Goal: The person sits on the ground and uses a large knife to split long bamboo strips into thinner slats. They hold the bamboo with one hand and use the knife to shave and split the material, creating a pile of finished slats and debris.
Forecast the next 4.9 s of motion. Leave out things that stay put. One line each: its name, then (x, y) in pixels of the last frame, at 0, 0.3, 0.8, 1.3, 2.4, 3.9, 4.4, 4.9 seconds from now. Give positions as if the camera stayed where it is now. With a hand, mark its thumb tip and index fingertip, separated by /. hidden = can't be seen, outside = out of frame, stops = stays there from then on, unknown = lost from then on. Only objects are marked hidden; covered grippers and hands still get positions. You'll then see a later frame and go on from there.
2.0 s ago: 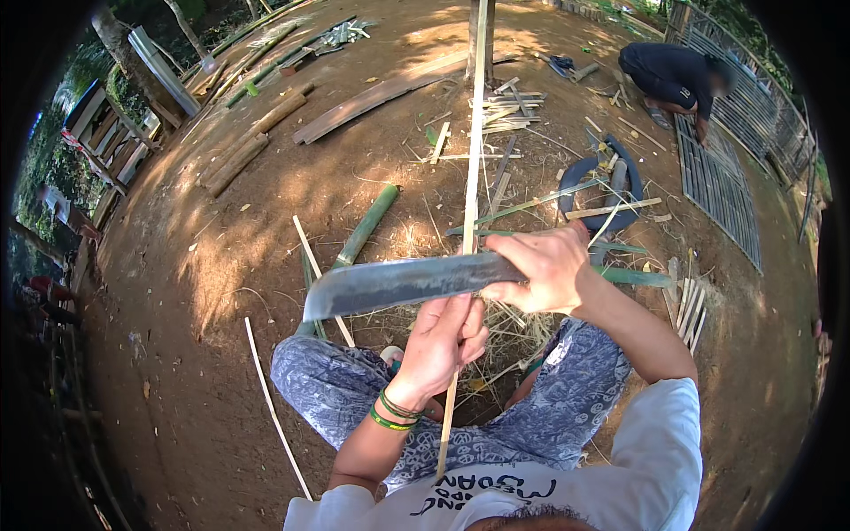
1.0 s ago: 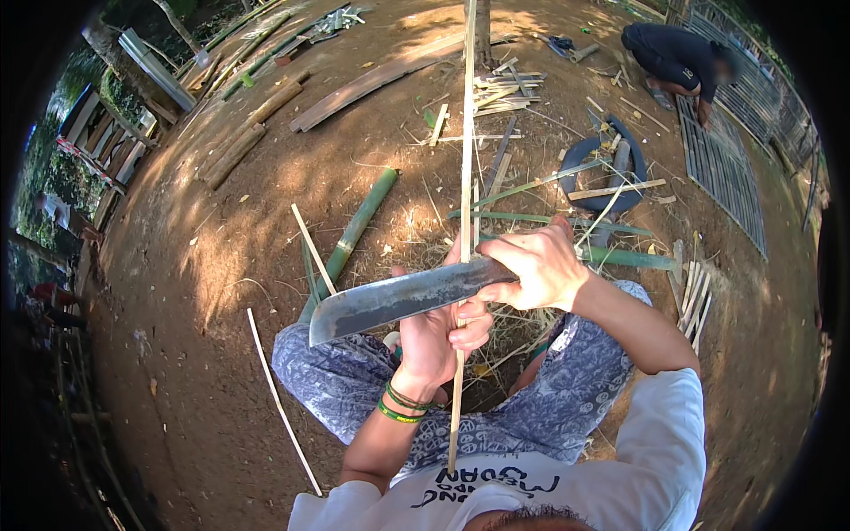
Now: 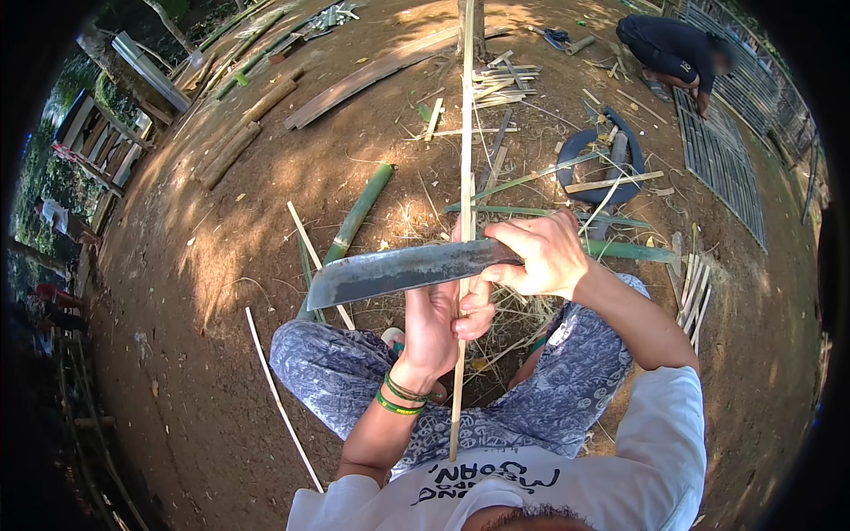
large machete knife: (425, 265) (438, 199) (424, 257) (427, 273) (426, 233) (539, 72) (433, 173) (435, 203)
long thin bamboo strip: (466, 236) (468, 241) (465, 230) (463, 231) (450, 250) (488, 220) (456, 224) (457, 224)
left hand: (400, 257)/(472, 229) (399, 272)/(467, 239) (437, 271)/(468, 245) (462, 276)/(484, 270) (450, 285)/(461, 257) (471, 297)/(469, 260) (448, 219)/(459, 186) (455, 235)/(455, 197)
right hand: (481, 277)/(495, 238) (492, 237)/(508, 210) (481, 271)/(501, 240) (477, 286)/(500, 250) (476, 260)/(501, 228) (509, 119)/(509, 129) (487, 205)/(494, 193) (489, 228)/(502, 186)

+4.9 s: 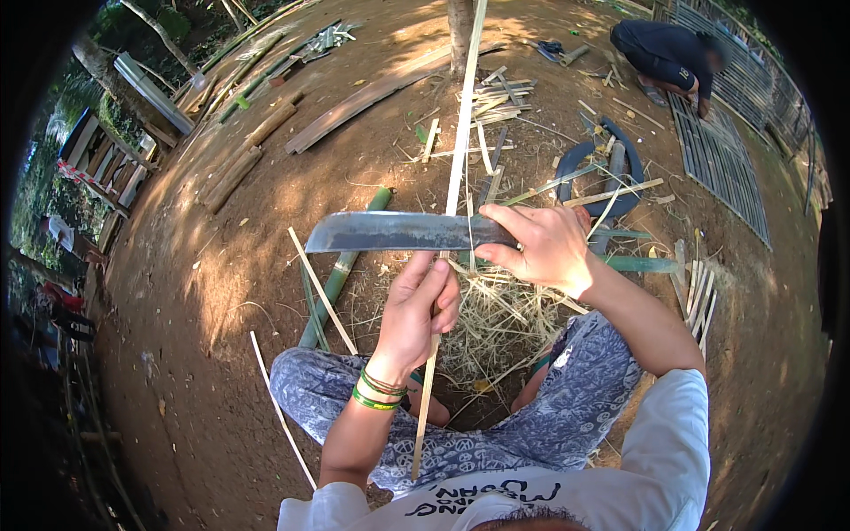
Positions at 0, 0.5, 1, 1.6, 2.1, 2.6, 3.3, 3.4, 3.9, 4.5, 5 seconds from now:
large machete knife: (422, 232) (417, 232) (415, 253) (421, 231) (414, 263) (416, 259) (490, 92) (512, 77) (419, 255) (416, 254) (415, 244)
long thin bamboo strip: (445, 252) (448, 252) (444, 250) (457, 257) (461, 244) (466, 244) (492, 250) (480, 251) (451, 238) (466, 237) (468, 247)
left hand: (442, 264)/(443, 225) (441, 266)/(451, 232) (436, 275)/(449, 282) (443, 269)/(457, 249) (446, 253)/(456, 218) (453, 260)/(467, 270) (465, 310)/(473, 271) (453, 313)/(463, 277) (447, 252)/(447, 217) (452, 255)/(461, 224) (456, 255)/(470, 252)
right hand: (477, 255)/(490, 212) (476, 257)/(484, 217) (474, 267)/(481, 227) (482, 257)/(485, 229) (475, 283)/(480, 237) (480, 276)/(489, 230) (538, 153)/(543, 146) (556, 128)/(555, 135) (477, 278)/(489, 239) (472, 278)/(490, 244) (475, 266)/(500, 235)

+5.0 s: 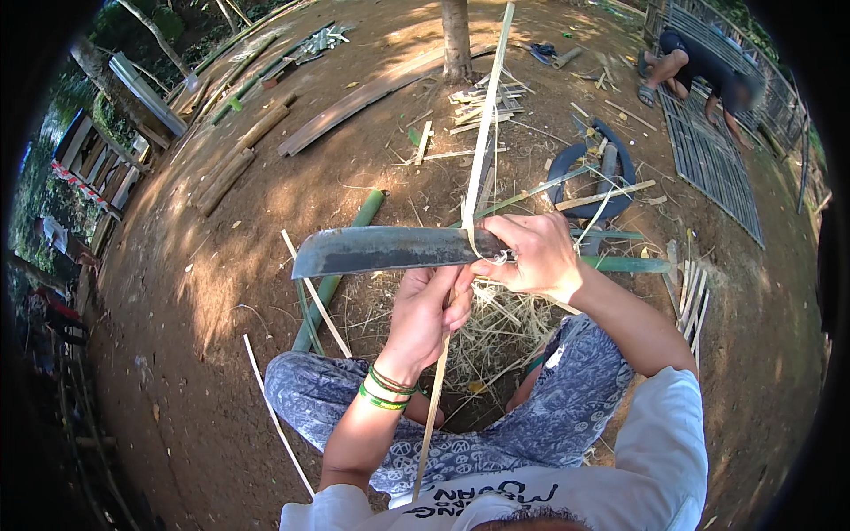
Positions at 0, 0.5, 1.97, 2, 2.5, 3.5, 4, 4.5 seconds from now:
large machete knife: (409, 247) (416, 226) (419, 226) (416, 233) (418, 240) (456, 159) (439, 194) (420, 252)
long thin bamboo strip: (462, 250) (462, 252) (458, 255) (455, 254) (449, 260) (456, 274) (448, 274) (445, 269)
left hand: (451, 258)/(464, 255) (453, 255)/(467, 259) (449, 263)/(462, 242) (448, 262)/(462, 241) (442, 272)/(445, 238) (438, 309)/(445, 272) (423, 294)/(439, 287) (445, 259)/(449, 224)
right hand: (469, 268)/(494, 237) (472, 252)/(493, 220) (470, 257)/(494, 229) (469, 259)/(494, 230) (469, 263)/(497, 237) (501, 208)/(519, 198) (492, 229)/(509, 207) (470, 273)/(497, 247)

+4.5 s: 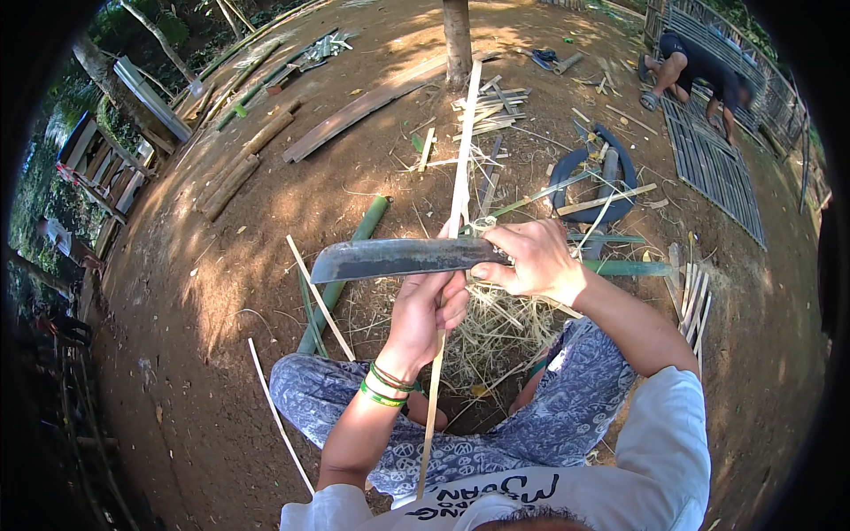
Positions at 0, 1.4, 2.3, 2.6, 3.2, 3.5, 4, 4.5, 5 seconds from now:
large machete knife: (422, 256) (562, 104) (411, 271) (409, 258) (411, 242) (416, 248) (494, 120) (420, 248) (458, 147)
long thin bamboo strip: (448, 272) (429, 315) (444, 283) (446, 279) (447, 296) (444, 297) (447, 322) (449, 303) (449, 318)
left hand: (447, 262)/(451, 228) (421, 331)/(426, 299) (436, 264)/(446, 237) (442, 262)/(452, 233) (449, 255)/(461, 246) (437, 258)/(448, 277) (450, 306)/(455, 265) (444, 261)/(458, 243) (452, 289)/(457, 253)
right hand: (472, 276)/(498, 251) (572, 141)/(568, 171) (465, 287)/(464, 237) (465, 279)/(468, 224) (471, 265)/(477, 222) (473, 274)/(479, 228) (536, 170)/(540, 163) (475, 272)/(482, 234) (514, 198)/(518, 190)

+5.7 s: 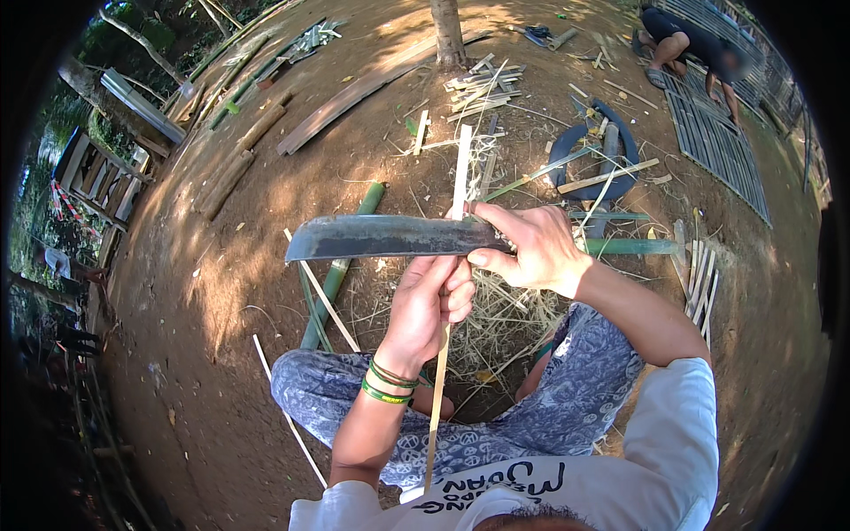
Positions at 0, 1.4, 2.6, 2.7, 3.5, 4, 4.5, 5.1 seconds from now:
large machete knife: (409, 236) (431, 199) (491, 116) (503, 116) (411, 181) (386, 287) (384, 287) (388, 252)
long thin bamboo strip: (448, 299) (444, 326) (452, 326) (452, 330) (424, 311) (429, 301) (428, 301) (433, 307)
left hand: (446, 249)/(464, 245) (449, 282)/(449, 247) (456, 284)/(477, 295) (456, 283)/(478, 294) (416, 286)/(425, 257) (428, 268)/(430, 229) (430, 279)/(428, 237) (429, 291)/(437, 258)
right hand: (471, 260)/(477, 212) (486, 226)/(507, 206) (494, 186)/(495, 185) (498, 181)/(500, 182) (476, 230)/(472, 207) (453, 302)/(453, 242) (451, 301)/(449, 232) (458, 279)/(457, 217)

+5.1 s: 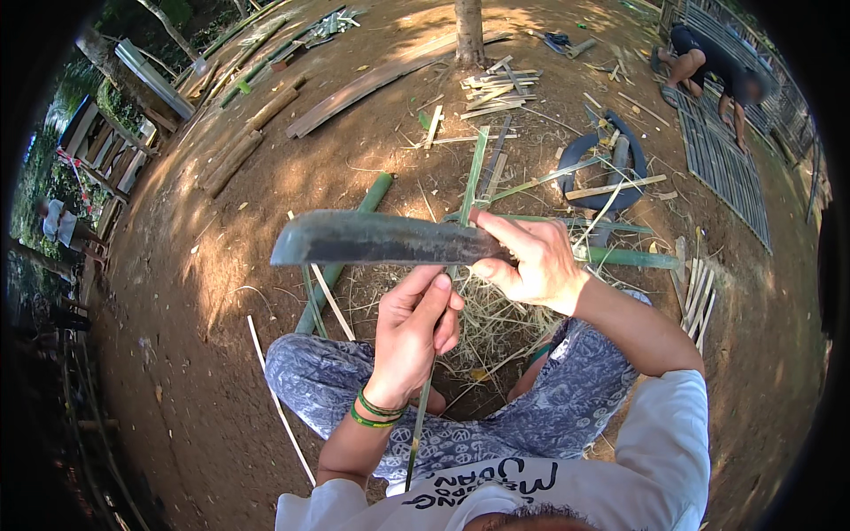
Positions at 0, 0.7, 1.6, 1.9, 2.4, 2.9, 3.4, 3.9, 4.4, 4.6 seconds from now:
large machete knife: (401, 240) (424, 201) (555, 125) (551, 123) (400, 266) (431, 199) (478, 128) (541, 97) (477, 121) (429, 227)
long thin bamboo strip: (442, 299) (450, 308) (482, 315) (459, 298) (452, 264) (461, 272) (477, 267) (479, 256) (472, 251) (465, 249)
left hand: (440, 282)/(450, 251) (447, 300)/(454, 262) (461, 343)/(468, 309) (440, 346)/(442, 312) (443, 275)/(456, 286) (451, 292)/(455, 252) (459, 311)/(462, 269) (469, 273)/(484, 244) (464, 253)/(477, 227) (455, 245)/(473, 233)
right hand: (469, 272)/(473, 211) (488, 242)/(494, 191) (523, 175)/(528, 187) (544, 155)/(530, 185) (460, 296)/(481, 251) (488, 246)/(508, 214) (531, 185)/(538, 180) (537, 169)/(535, 163) (520, 188)/(524, 187) (484, 250)/(493, 215)

